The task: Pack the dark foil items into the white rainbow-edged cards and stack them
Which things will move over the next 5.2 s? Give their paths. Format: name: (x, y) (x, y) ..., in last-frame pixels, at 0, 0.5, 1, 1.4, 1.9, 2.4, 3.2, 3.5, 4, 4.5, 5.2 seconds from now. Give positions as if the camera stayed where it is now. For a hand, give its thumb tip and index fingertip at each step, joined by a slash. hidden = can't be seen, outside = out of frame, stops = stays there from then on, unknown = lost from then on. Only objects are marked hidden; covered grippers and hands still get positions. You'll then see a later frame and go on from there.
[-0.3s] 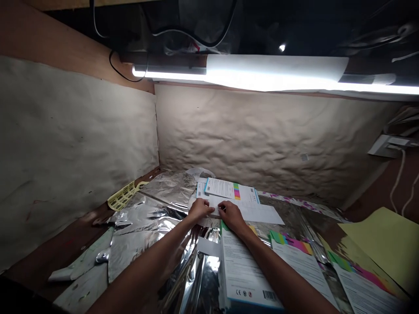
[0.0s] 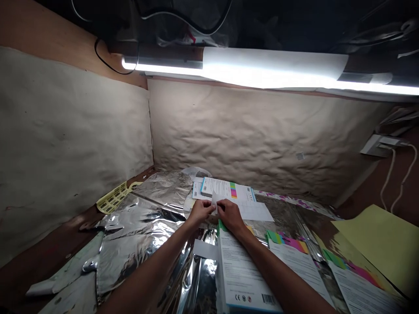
stack of white rainbow-edged card packs: (244, 270) (244, 270) (244, 270) (244, 270) (248, 273) (251, 275) (266, 238) (265, 236) (261, 236) (267, 236) (259, 236)
white paper strip: (206, 250) (206, 250) (206, 250) (278, 255) (249, 247) (239, 251) (242, 218) (242, 226) (230, 235) (229, 219) hidden
small white sticker: (214, 201) (211, 201) (203, 204) (208, 219) (224, 290) (223, 305) (227, 249) (228, 233) (233, 243) stops
left hand: (218, 205)/(216, 208) (211, 204)/(213, 203) (206, 202)/(201, 191) (223, 219)/(219, 210) (236, 286)/(234, 255) (239, 297)/(238, 261) (243, 223)/(254, 230) (249, 229)/(253, 228) (254, 250)/(249, 231) (216, 209)/(248, 223) (253, 238)/(248, 229)
right hand: (219, 206)/(215, 204) (220, 199)/(217, 201) (217, 202)/(213, 199) (291, 245)/(295, 255) (260, 250)/(264, 249) (260, 270)/(251, 242) (283, 242)/(275, 220) (278, 243)/(274, 218) (271, 248)/(266, 228) (281, 241)/(273, 227) (265, 245)/(267, 227)

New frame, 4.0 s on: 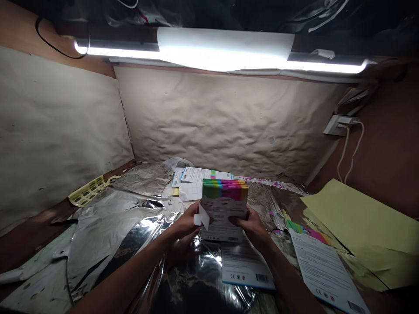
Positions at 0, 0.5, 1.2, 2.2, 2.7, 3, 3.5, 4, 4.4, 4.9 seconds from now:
white paper strip: (204, 216) (202, 202) hidden hidden hidden hidden hidden hidden hidden hidden
left hand: (213, 223)/(214, 209) (179, 190)/(213, 201) (216, 213)/(214, 207) (216, 222)/(217, 214) (217, 216)/(216, 210) (217, 219)/(216, 212) (219, 220)/(219, 217) (216, 215)/(217, 210) (216, 215)/(216, 213) (216, 216)/(214, 213)
right hand: (231, 221)/(231, 205) (240, 213)/(237, 203) (227, 219)/(232, 204) (231, 221)/(229, 209) (228, 218)/(227, 207) (227, 220)/(227, 210) (225, 221)/(225, 210) (227, 217)/(225, 209) (225, 217)/(225, 208) (223, 216)/(223, 208)

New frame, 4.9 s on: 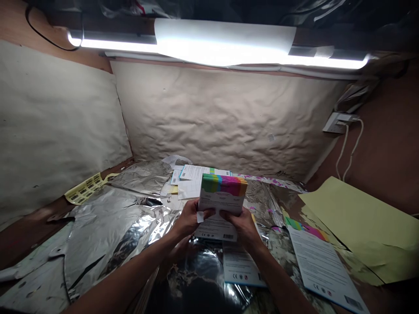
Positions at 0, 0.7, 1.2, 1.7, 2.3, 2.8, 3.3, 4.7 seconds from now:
stack of white rainbow-edged card packs: (221, 208) (215, 208) (219, 209) (218, 209) (213, 207) (210, 205) (212, 199) (216, 209)
left hand: (215, 213)/(213, 210) (212, 208)/(212, 205) (215, 211)/(214, 207) (214, 209)/(214, 206) (210, 206)/(208, 203) (208, 205)/(207, 202) (208, 207)/(206, 205) (206, 201)/(208, 193)
right hand: (222, 212)/(222, 204) (231, 208)/(225, 205) (227, 212)/(224, 206) (226, 208)/(230, 198) (212, 206)/(212, 209) (209, 201)/(209, 201) (208, 201)/(209, 205) (221, 201)/(219, 200)

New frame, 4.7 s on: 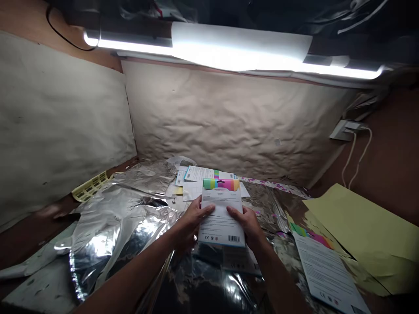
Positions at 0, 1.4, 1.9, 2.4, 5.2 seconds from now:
stack of white rainbow-edged card packs: (222, 212) outside hidden hidden hidden
white rainbow-edged card: (240, 256) (240, 256) (240, 256) (240, 256) (114, 175)
white rainbow-edged card: (325, 269) (325, 269) (325, 269) (325, 269) (99, 168)
large silver foil balloon: (206, 277) (206, 277) (206, 277) (206, 277) (200, 206)

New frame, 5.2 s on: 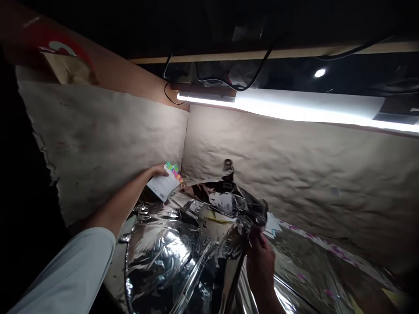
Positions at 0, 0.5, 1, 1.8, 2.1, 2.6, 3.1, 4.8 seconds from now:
white rainbow-edged card: (165, 185) (181, 202) stops
white rainbow-edged card: (160, 179) (170, 183) stops
large silver foil balloon: (232, 240) (263, 290) (281, 302) (280, 292) (277, 309) (260, 306) (241, 308) (297, 290)
left hand: (175, 167)/(173, 166) outside/(239, 274) outside/(257, 300) outside outside outside outside outside
right hand: (252, 229)/(246, 226) outside/(283, 301) (297, 224)/(304, 223) (358, 282)/(358, 282) (340, 279)/(343, 268) (229, 234)/(237, 247) (220, 236)/(224, 242) unknown

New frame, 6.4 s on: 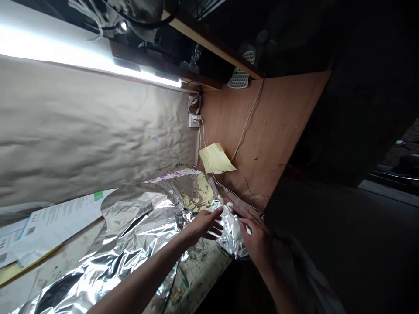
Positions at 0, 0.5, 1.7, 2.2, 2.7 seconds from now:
large silver foil balloon: (157, 227) (169, 223) (189, 222) (176, 228) (156, 237)
left hand: (224, 210)/(224, 225) (218, 216)/(212, 224) (140, 211)/(132, 224) (81, 261)/(71, 277) (49, 280)/(59, 269)
right hand: (242, 222)/(239, 222) (226, 227)/(225, 228) (250, 210)/(250, 215) unknown

